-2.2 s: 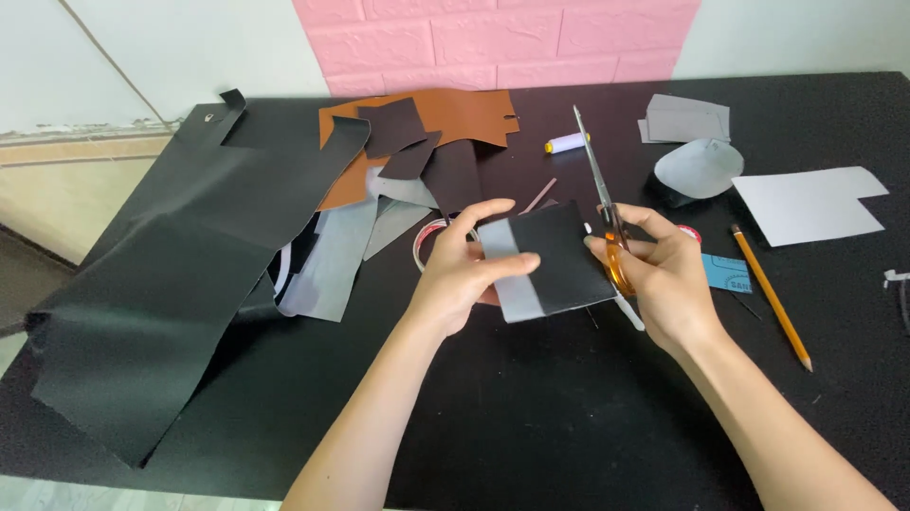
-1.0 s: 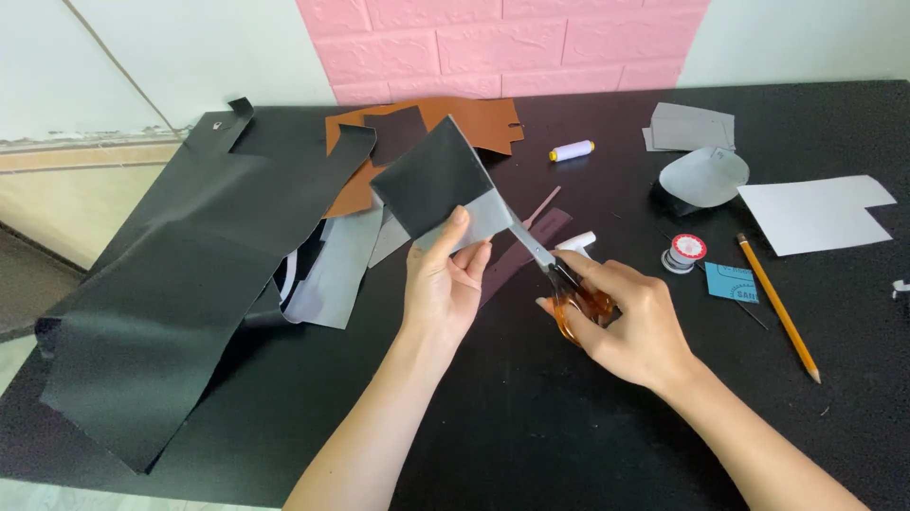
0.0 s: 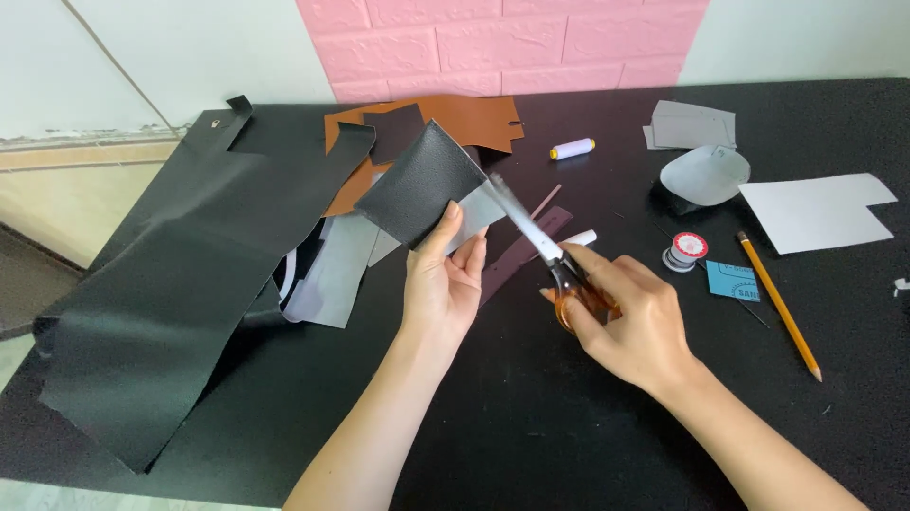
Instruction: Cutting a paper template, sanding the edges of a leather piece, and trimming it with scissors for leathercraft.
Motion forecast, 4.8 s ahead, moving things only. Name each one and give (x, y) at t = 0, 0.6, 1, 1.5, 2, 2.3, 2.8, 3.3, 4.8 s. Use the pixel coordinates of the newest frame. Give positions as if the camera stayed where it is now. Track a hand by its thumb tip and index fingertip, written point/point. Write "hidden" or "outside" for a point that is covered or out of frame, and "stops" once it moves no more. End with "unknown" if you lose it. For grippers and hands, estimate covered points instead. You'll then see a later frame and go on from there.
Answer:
black leather pouch with grey flap: (431, 192) (440, 194) (437, 193) (439, 194) (439, 192) (441, 192) (439, 193) (461, 200) (547, 250)
orange-handled scissors: (553, 255) (558, 250) (551, 256) (544, 271) (546, 264) (544, 272) (547, 269) (554, 257) (621, 224)
left hand: (453, 202)/(448, 213) (461, 203)/(453, 217) (459, 204)/(450, 218) (459, 208)/(453, 220) (460, 208)/(458, 217) (463, 205)/(456, 215) (463, 205)/(453, 215) (479, 217)/(471, 221) (560, 266)/(534, 262)
right hand: (573, 296)/(569, 249) (574, 294)/(572, 247) (574, 297)/(569, 253) (552, 316)/(536, 270) (557, 311)/(529, 272) (549, 316)/(532, 272) (551, 309)/(541, 266) (566, 307)/(556, 252) (585, 266)/(592, 222)

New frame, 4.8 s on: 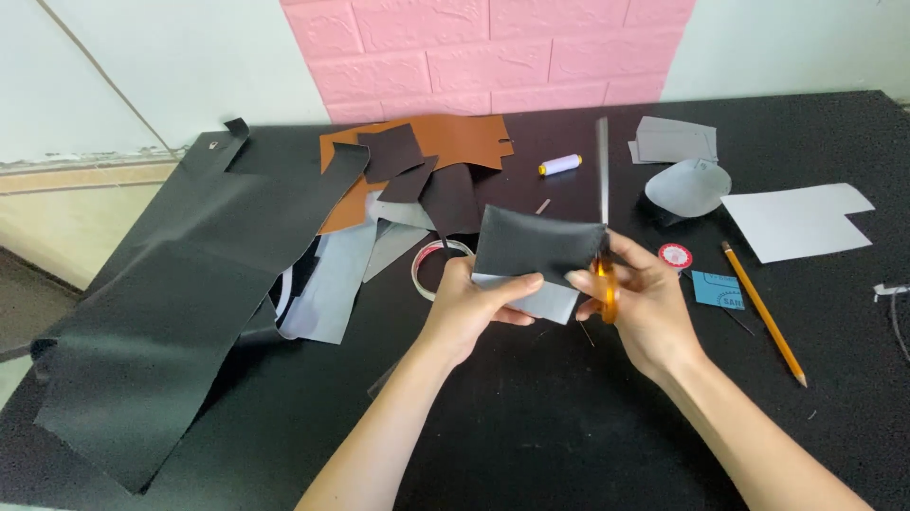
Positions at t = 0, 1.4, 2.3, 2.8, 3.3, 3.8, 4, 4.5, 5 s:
black leather pouch with grey flap: (535, 260) (482, 248) (447, 214) (472, 221) (475, 224) (475, 225) (485, 225) (556, 276) (553, 332)
orange-handled scissors: (604, 234) (589, 247) (542, 280) (546, 268) (546, 268) (565, 266) (568, 265) (636, 228) (600, 249)
left hand: (547, 276)/(523, 272) (518, 258)/(509, 233) (500, 238)/(483, 227) (520, 249)/(509, 245) (525, 252)/(516, 251) (524, 248)/(508, 241) (533, 253)/(517, 247) (518, 288)/(543, 232) (553, 297)/(552, 268)
right hand: (571, 275)/(578, 232) (561, 274)/(566, 254) (526, 315)/(525, 288) (531, 312)/(537, 275) (532, 313)/(535, 279) (545, 297)/(544, 281) (545, 290)/(551, 275) (607, 254)/(594, 225) (567, 295)/(572, 259)

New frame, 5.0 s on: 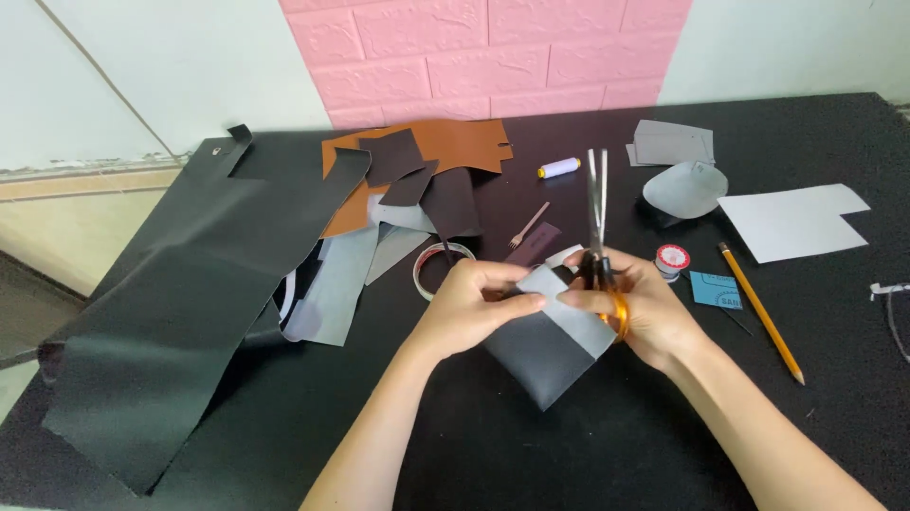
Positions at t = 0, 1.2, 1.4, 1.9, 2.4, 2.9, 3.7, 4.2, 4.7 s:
black leather pouch with grey flap: (552, 334) (495, 246) (476, 239) (495, 241) (523, 260) (550, 296) (540, 313) (521, 303) (519, 304)
orange-handled scissors: (597, 251) (610, 240) (553, 277) (599, 245) (612, 252) stops
left hand: (551, 298)/(550, 270) (517, 248)/(495, 248) (500, 240)/(471, 238) (485, 246)/(475, 242) (505, 240)/(501, 252) (536, 269)/(526, 293) (559, 284)/(546, 309) (531, 277)/(526, 285) (539, 272)/(531, 285)
right hand: (565, 296)/(569, 262) (575, 258)/(577, 251) (532, 302)/(539, 294) (604, 280)/(613, 245) (624, 291)/(626, 280) (583, 286)/(559, 279) (543, 314)/(541, 298) (533, 339)/(530, 299) (531, 338)/(536, 311)

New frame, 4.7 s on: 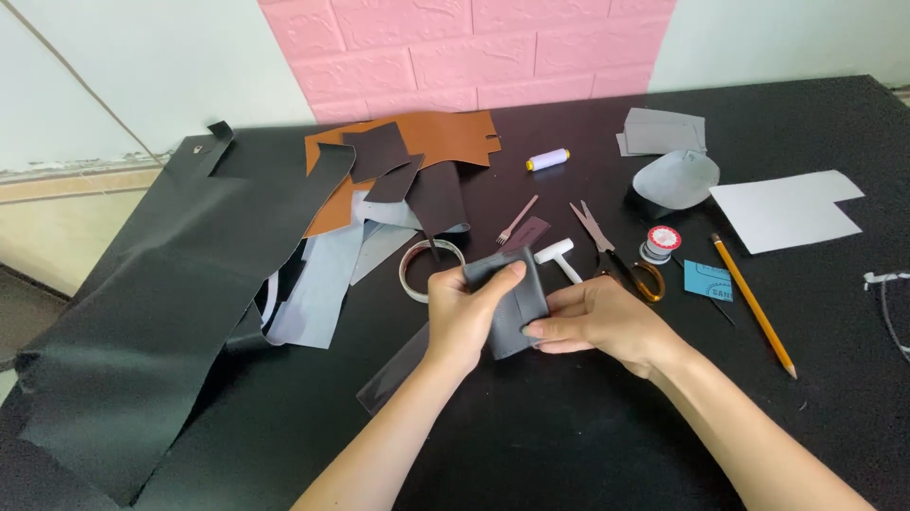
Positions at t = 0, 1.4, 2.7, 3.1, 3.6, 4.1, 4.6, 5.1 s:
black leather pouch with grey flap: (509, 302) (539, 305) (541, 305) (543, 307) (552, 306) (547, 308) (546, 313) (544, 326)
left hand: (529, 269)/(521, 282) (511, 272)/(532, 236) (537, 299)/(541, 259) (539, 297)/(541, 261) (522, 282)/(535, 254) (512, 277)/(533, 265) (531, 286)/(535, 266) (529, 275)/(534, 264)
right hand: (520, 337)/(527, 308) (577, 275)/(570, 269) (553, 298)/(549, 259) (553, 292)/(548, 257) (568, 279)/(560, 257) (580, 291)/(567, 267) (562, 285)/(550, 263) (554, 283)/(545, 268)

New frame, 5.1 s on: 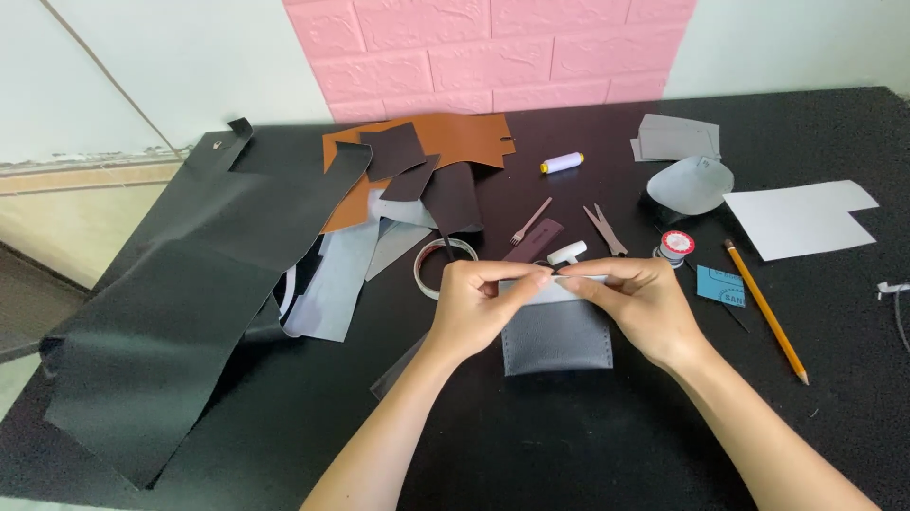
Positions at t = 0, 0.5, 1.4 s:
black leather pouch with grey flap: (556, 324) (574, 304) (547, 300)
left hand: (542, 273)/(547, 263) (547, 278)/(546, 254) (535, 264)/(523, 235)
right hand: (566, 282)/(558, 267) (584, 263)/(579, 248) (597, 281)/(574, 264)

